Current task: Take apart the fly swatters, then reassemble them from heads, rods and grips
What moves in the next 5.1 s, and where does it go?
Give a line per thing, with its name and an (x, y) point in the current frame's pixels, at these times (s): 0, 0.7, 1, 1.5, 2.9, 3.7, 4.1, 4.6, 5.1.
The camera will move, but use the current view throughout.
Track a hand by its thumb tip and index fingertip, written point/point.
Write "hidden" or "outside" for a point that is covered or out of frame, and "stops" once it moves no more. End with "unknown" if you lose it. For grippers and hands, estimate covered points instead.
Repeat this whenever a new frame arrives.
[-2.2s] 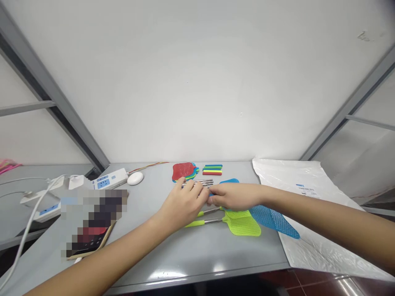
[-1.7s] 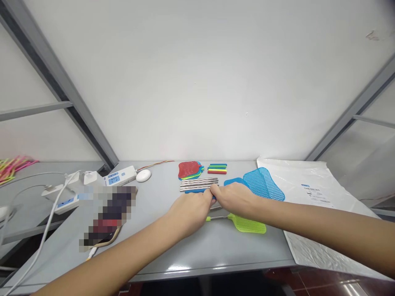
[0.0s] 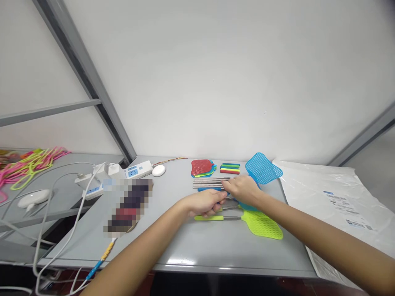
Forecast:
blue fly swatter head: (264, 169) (263, 165) (264, 160) (263, 160) (276, 178) (270, 178) (267, 180) (271, 181) (274, 176)
blue handle grip: hidden hidden hidden hidden (228, 192) (226, 190) (222, 191) (225, 187) (220, 195)
left hand: (229, 192)/(221, 206) (231, 184)/(224, 197) (234, 187)/(231, 198) (238, 192)/(235, 205) (229, 197)/(223, 202) (224, 192)/(220, 197) (222, 191)/(219, 200) (223, 188)/(219, 194) (222, 190)/(218, 205)
right hand: (229, 187)/(228, 187) (227, 177)/(229, 182) (230, 176)/(235, 183) (231, 178)/(234, 182) (240, 191)/(239, 196) (233, 188)/(235, 191) (230, 190)/(231, 192) (232, 188)/(233, 189) (232, 193)/(227, 190)

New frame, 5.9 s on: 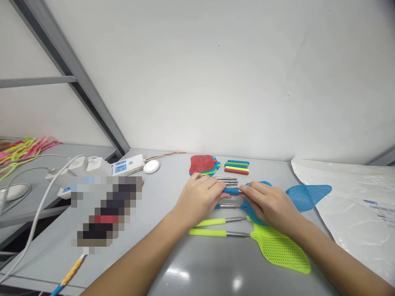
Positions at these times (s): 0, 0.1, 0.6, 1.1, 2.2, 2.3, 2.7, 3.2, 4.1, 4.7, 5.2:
blue fly swatter head: (307, 197) (309, 195) (310, 178) (320, 178) (276, 194) (277, 193) (277, 193) (277, 193) (258, 197) (265, 185) (276, 195)
blue handle grip: (229, 191) (230, 191) (226, 196) (223, 182) (216, 170) (224, 178) (243, 195) (248, 168) (231, 174) (236, 175) (236, 175)
steel swatter rod: (241, 192) (242, 192) (238, 194) (246, 181) (221, 206) (223, 206) (225, 204) (228, 203) (228, 202) (227, 188) (236, 193)
left hand: (228, 195)/(221, 192) (228, 194)/(220, 194) (224, 197)/(220, 208) (213, 180)/(209, 189) (222, 180)/(220, 178) (225, 185)/(222, 183) (235, 202)/(239, 197) (226, 197)/(220, 202) (229, 208)/(221, 208) (223, 190)/(218, 194) (227, 196)/(225, 202)
right hand: (245, 196)/(241, 193) (247, 196)/(242, 192) (247, 195)/(238, 191) (258, 182)/(252, 178) (230, 206)/(226, 196) (234, 201)/(228, 188) (242, 197)/(238, 198) (250, 172)/(247, 171) (232, 173)/(235, 173) (259, 188)/(254, 179) (284, 194)/(269, 184)

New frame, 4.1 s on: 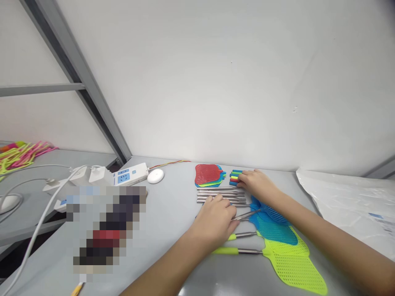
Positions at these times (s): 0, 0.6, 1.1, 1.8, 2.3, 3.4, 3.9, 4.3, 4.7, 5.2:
blue fly swatter head: (272, 212) (279, 200) (292, 210) (327, 180) (266, 189) (208, 175) stops
steel swatter rod: (239, 216) (239, 202) (248, 207) (218, 198) (203, 207) (212, 218) (234, 242) (223, 219) (226, 204) (227, 184)
left hand: (240, 223)/(231, 222) (235, 204)/(229, 207) (241, 211)/(238, 217) (226, 202)/(222, 216) (239, 198)/(228, 209) (243, 218)/(235, 219) (256, 241)/(242, 245) (212, 184)/(224, 198) (214, 172)/(229, 177) (215, 187)/(217, 189)
right hand: (239, 183)/(242, 184) (272, 202)/(265, 192) (299, 209)/(282, 198) (346, 197)/(319, 180) (270, 192)/(258, 186) (223, 172)/(214, 175) (232, 195)/(216, 191) (232, 242)/(232, 247) (231, 230)/(235, 237) (244, 188)/(243, 183)

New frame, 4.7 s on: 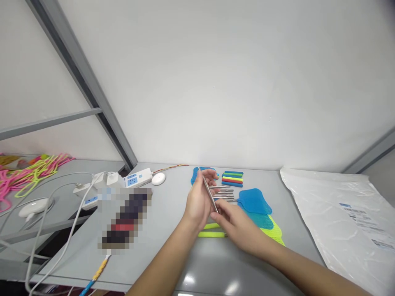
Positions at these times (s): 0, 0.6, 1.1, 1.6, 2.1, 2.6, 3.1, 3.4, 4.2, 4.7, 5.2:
steel swatter rod: (211, 197) (216, 183) (217, 188) (218, 188) (213, 187) stops
blue fly swatter head: (260, 220) (260, 220) (260, 220) (260, 220) (268, 216) (277, 212) (280, 223) (279, 222) (262, 194) (282, 200) (276, 184)
blue handle grip: (207, 211) (207, 211) (207, 211) (207, 211) (213, 213) (220, 215) (227, 220) (219, 245) (211, 205) (226, 204) (221, 213)
steel swatter rod: (226, 211) (226, 211) (226, 211) (226, 211) (226, 211) (236, 216) (232, 220) hidden hidden hidden hidden
left hand: (200, 173)/(212, 176) (205, 185)/(208, 187) (209, 191)/(212, 192) (206, 191)/(211, 192) (222, 212)/(221, 210) (226, 218)/(223, 216) (230, 225)/(225, 227) (221, 249)/(211, 264) (210, 209)/(205, 209) (226, 209)/(219, 205) (225, 212)/(213, 225)
right hand: (213, 215)/(216, 219) (228, 185)/(228, 182) (228, 191)/(226, 191) (230, 191)/(229, 195) (235, 211)/(237, 213) (248, 218)/(250, 221) (237, 225)/(240, 232) (238, 242)/(236, 249) (220, 206)/(231, 213) (234, 207)/(238, 212) (237, 205)/(239, 212)

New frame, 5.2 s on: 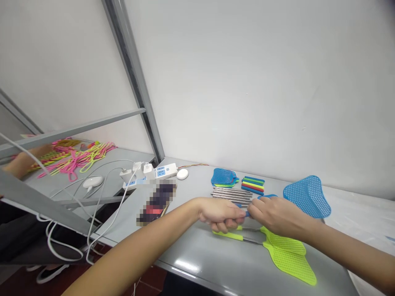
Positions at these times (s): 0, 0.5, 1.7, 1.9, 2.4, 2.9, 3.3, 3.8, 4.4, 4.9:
blue fly swatter head: (308, 197) (310, 192) (320, 201) (327, 209) (322, 224) (305, 230) (305, 230) (305, 230) (304, 233) (335, 254)
blue handle grip: (244, 215) (246, 220) (246, 207) (246, 220) (224, 189) (251, 187) (255, 182) (252, 176) stops
steel swatter rod: hidden hidden (256, 207) (259, 218) (253, 217) (256, 212) (256, 212) (258, 210) (258, 215) (274, 212)
left hand: (250, 214)/(237, 224) (245, 214)/(244, 233) (246, 212)/(239, 211) (247, 218)/(238, 229) (228, 181)/(230, 183) (254, 186)/(248, 186) (254, 192)/(246, 182) (262, 213)/(263, 217) (260, 221)/(258, 219) (266, 212)/(267, 213)
right hand: (261, 211)/(261, 218) (266, 209)/(266, 214) (266, 207)/(267, 211) (272, 215)/(274, 220) (260, 219)/(263, 223) (262, 201)/(265, 198) (263, 182)/(261, 181) (257, 177)/(256, 176) (268, 188)/(265, 187) (297, 222)/(297, 228)

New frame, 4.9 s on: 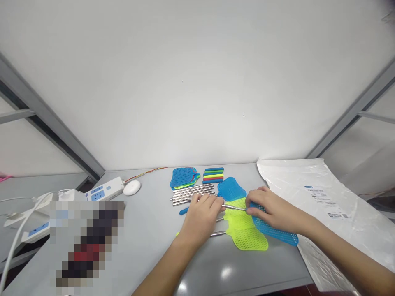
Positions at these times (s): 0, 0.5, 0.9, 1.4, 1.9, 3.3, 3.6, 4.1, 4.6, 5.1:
blue fly swatter head: (275, 226) (255, 228) (241, 220) (227, 198) (182, 174) (168, 179) (176, 178) (183, 177) (182, 177) (174, 178)
steel swatter rod: (226, 206) (213, 214) (182, 221) (146, 226) (155, 213) (172, 198) (203, 196) (203, 206) (207, 205) (213, 190)
left hand: (222, 207)/(224, 207) (218, 217)/(218, 217) (211, 222)/(212, 227) (174, 204)/(176, 213) (164, 181)/(167, 185) (159, 186)/(169, 193) (166, 181)/(168, 176) (186, 183)/(185, 176) (183, 184)/(183, 176) (196, 193)/(201, 196)
right hand: (247, 207)/(249, 211) (229, 215)/(234, 215) (214, 226)/(221, 220) (226, 192)/(229, 191) (192, 165)/(196, 169) (193, 207)/(197, 213) (219, 203)/(219, 209) (222, 208)/(219, 209) (226, 204)/(220, 202) (229, 200)/(224, 198)

